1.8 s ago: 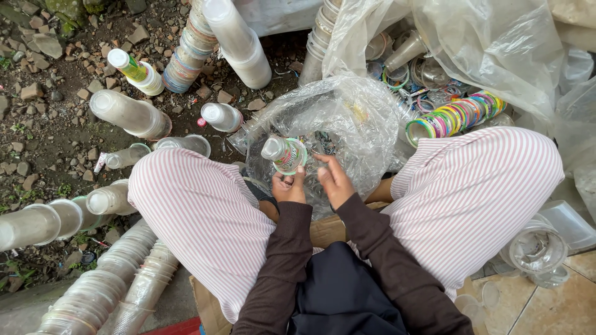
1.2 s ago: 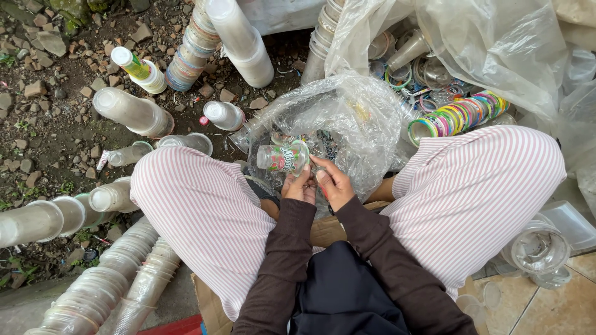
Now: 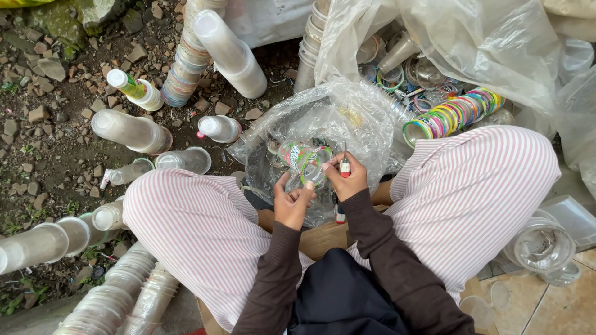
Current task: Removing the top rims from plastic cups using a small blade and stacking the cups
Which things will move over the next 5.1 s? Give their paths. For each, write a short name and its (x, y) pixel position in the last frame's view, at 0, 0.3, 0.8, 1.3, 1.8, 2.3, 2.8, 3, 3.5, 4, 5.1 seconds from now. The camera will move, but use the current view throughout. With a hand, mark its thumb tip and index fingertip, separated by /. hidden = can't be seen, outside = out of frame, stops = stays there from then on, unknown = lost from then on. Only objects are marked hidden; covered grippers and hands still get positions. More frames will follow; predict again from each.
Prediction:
clear printed plastic cup with green rim: (304, 161) (284, 166) (274, 168) (279, 175) (297, 175) (278, 172) (279, 172) (281, 172) (284, 176) (279, 176) (281, 171)
red, black and white utility knife: (343, 181) (333, 192) (327, 199) (333, 194) (332, 181) (325, 188) (334, 199) (340, 195) (337, 195) stops
left hand: (306, 185)/(290, 179) (300, 178)/(306, 187) (285, 178)/(296, 189) (291, 182)/(299, 193) (298, 186)/(300, 195) (288, 183)/(288, 177) (284, 184)/(275, 180) (286, 186)/(277, 181) (290, 185)/(290, 186) (287, 183)/(271, 184) (300, 181)/(287, 180)
right hand: (324, 167)/(331, 168) (315, 177)/(320, 171) (304, 199)/(309, 188) (306, 194)/(315, 180) (313, 182)/(321, 174) (305, 188)/(316, 171) (307, 198)/(314, 186) (310, 193)/(317, 181) (307, 193)/(310, 167) (306, 197)/(306, 171) (307, 191)/(304, 171)

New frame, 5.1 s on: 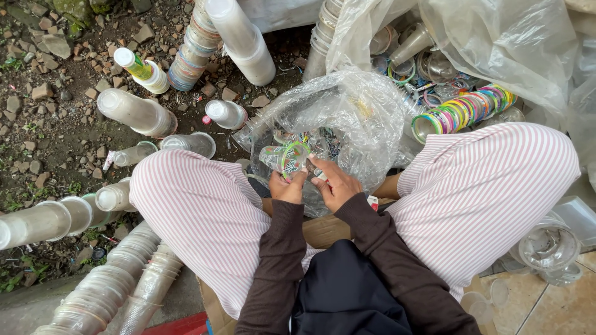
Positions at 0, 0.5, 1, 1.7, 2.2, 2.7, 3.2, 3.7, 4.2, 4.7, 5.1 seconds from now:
red, black and white utility knife: (339, 186) (341, 167) (341, 184) (333, 181) (335, 188) stops
left hand: (304, 169)/(291, 168) (309, 167)/(305, 171) (307, 170)/(295, 172) (308, 166)/(303, 172) (306, 171)/(299, 179) (304, 172)/(293, 177) (308, 168)/(300, 173) (304, 169)/(291, 170) (307, 167)/(293, 170) stops
right hand: (312, 179)/(309, 158) (329, 161)/(324, 141) (317, 177)/(311, 154) (322, 169)/(315, 151) (314, 184)/(315, 163) (313, 180)/(317, 154) (319, 173)/(316, 153) (313, 181)/(311, 156) (319, 174)/(314, 151) (312, 180)/(309, 161) (317, 176)/(312, 156)

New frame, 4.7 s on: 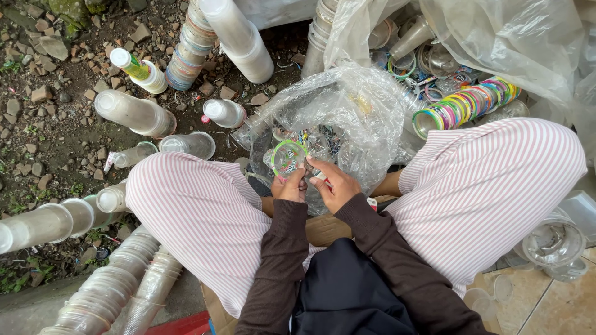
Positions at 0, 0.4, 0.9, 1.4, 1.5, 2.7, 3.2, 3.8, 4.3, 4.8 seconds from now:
red, black and white utility knife: (337, 186) (337, 185) (353, 151) (328, 183) (324, 184) (343, 191) (332, 183) stops
left hand: (305, 168)/(292, 169) (307, 165)/(295, 167) (307, 171)/(295, 171) (306, 164)/(302, 172) (306, 166)/(302, 176) (311, 168)/(305, 173) (300, 169)/(299, 166) (306, 173)/(307, 176) stops
right hand: (311, 180)/(307, 161) (316, 176)/(310, 156) (343, 152)/(343, 128) (317, 182)/(314, 161) (313, 187)/(312, 163) (337, 159)/(336, 151) (312, 184)/(315, 165) (314, 179)/(316, 156) (318, 179)/(316, 159) (323, 176)/(316, 155)

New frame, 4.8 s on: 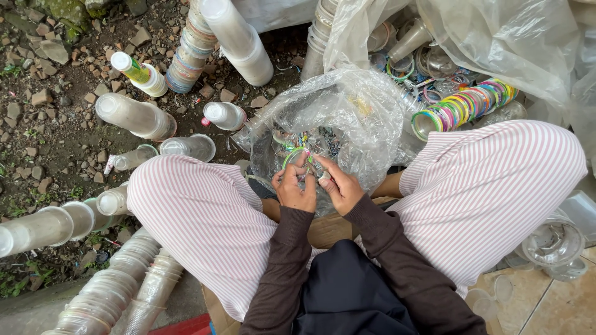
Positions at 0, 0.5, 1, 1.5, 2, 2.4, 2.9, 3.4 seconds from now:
red, black and white utility knife: (332, 181) (328, 181) (331, 182) (333, 186) (332, 180) (330, 184) (331, 186) (330, 169)
right hand: (322, 179)/(315, 158) (320, 177)/(314, 163) (323, 175)/(313, 159) (317, 183)/(314, 159) (320, 177)/(317, 154) (317, 184)/(315, 157) (314, 181)/(311, 159) (323, 164)/(320, 142)

